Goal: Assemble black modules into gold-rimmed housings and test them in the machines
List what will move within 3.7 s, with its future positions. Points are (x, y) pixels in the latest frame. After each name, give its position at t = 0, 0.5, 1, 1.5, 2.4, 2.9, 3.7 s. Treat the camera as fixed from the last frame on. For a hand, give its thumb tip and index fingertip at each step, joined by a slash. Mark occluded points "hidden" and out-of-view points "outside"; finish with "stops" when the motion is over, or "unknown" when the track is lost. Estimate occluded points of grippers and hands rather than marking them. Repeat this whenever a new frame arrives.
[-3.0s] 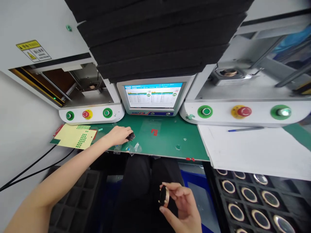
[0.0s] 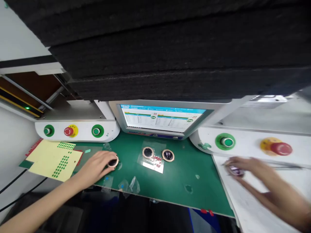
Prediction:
gold-rimmed watch housing: (168, 155) (168, 155) (169, 155) (169, 155) (160, 158) (167, 155) (168, 156)
gold-rimmed watch housing: (236, 170) (204, 175) (209, 175) stops
left hand: (111, 164)/(115, 160) (138, 160)/(140, 154) (149, 162)/(151, 151) (153, 162)/(152, 151) (146, 149)/(147, 155) (136, 157)/(136, 153) (146, 154)/(147, 151)
right hand: (236, 174)/(228, 167) (194, 170)/(191, 162) (172, 161)/(167, 153) (171, 159)/(166, 152) (161, 159)/(156, 155) (173, 160)/(169, 154) (167, 159)/(165, 154)

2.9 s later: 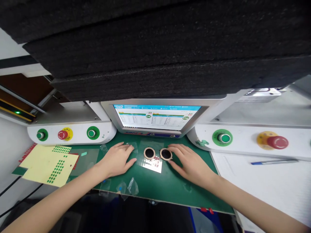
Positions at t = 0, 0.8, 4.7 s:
gold-rimmed watch housing: (149, 153) (146, 151) (73, 98)
left hand: (134, 157)/(134, 153) (144, 154)/(145, 151) (81, 141)/(89, 140)
right hand: (171, 159)/(167, 153) (166, 158)/(163, 153) (175, 146)/(178, 142)

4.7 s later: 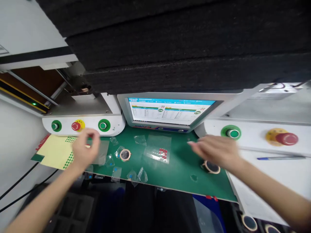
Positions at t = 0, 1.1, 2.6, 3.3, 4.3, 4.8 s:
gold-rimmed watch housing: (125, 155) (138, 212) hidden outside (124, 224) outside
clear protective film with blue tab: hidden hidden hidden hidden (162, 199) outside
left hand: (96, 130)/(103, 130) (142, 209)/(147, 201) unknown
right hand: (184, 138)/(186, 135) (162, 214)/(164, 216) unknown

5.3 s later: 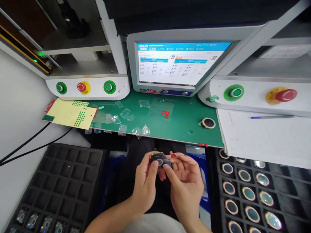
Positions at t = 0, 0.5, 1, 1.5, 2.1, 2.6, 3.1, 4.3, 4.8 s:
gold-rimmed watch housing: (159, 161) (225, 165) outside outside outside stops
gold-rimmed watch housing: (208, 123) (208, 123) (208, 123) (208, 123) (206, 114) (209, 130) (202, 209) outside (176, 224)
left hand: (160, 158)/(166, 157) (195, 165)/(186, 150) (222, 169)/(204, 161) (220, 169)/(206, 167) unknown
right hand: (167, 164)/(181, 158) (226, 168)/(240, 168) outside outside (214, 107)/(219, 101) (214, 142)/(272, 126) unknown

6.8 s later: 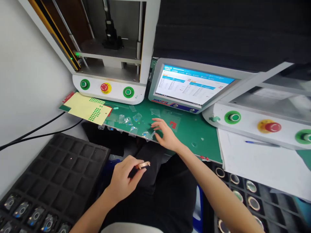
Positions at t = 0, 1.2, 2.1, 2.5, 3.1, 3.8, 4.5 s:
gold-rimmed watch housing: (143, 165) (159, 180) (217, 207) (237, 211) outside outside outside
clear protective film: (153, 133) (183, 145) (196, 196) hidden hidden hidden hidden
left hand: (143, 166)/(145, 166) (158, 169)/(153, 167) (189, 193)/(185, 178) (187, 189)/(185, 175) (194, 185)/(184, 179) (186, 185)/(181, 178) (180, 191)/(187, 189)
right hand: (156, 134)/(151, 127) (177, 143)/(177, 132) (187, 193)/(207, 192) (192, 195)/(212, 190) outside outside (209, 198)/(230, 200)

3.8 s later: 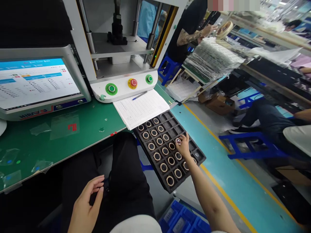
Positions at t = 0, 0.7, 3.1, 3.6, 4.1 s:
gold-rimmed watch housing: (178, 141) (152, 163) hidden hidden hidden
left hand: (102, 186)/(103, 179) (78, 214)/(83, 206) outside outside outside
right hand: (176, 135)/(179, 133) (102, 191)/(96, 188) unknown

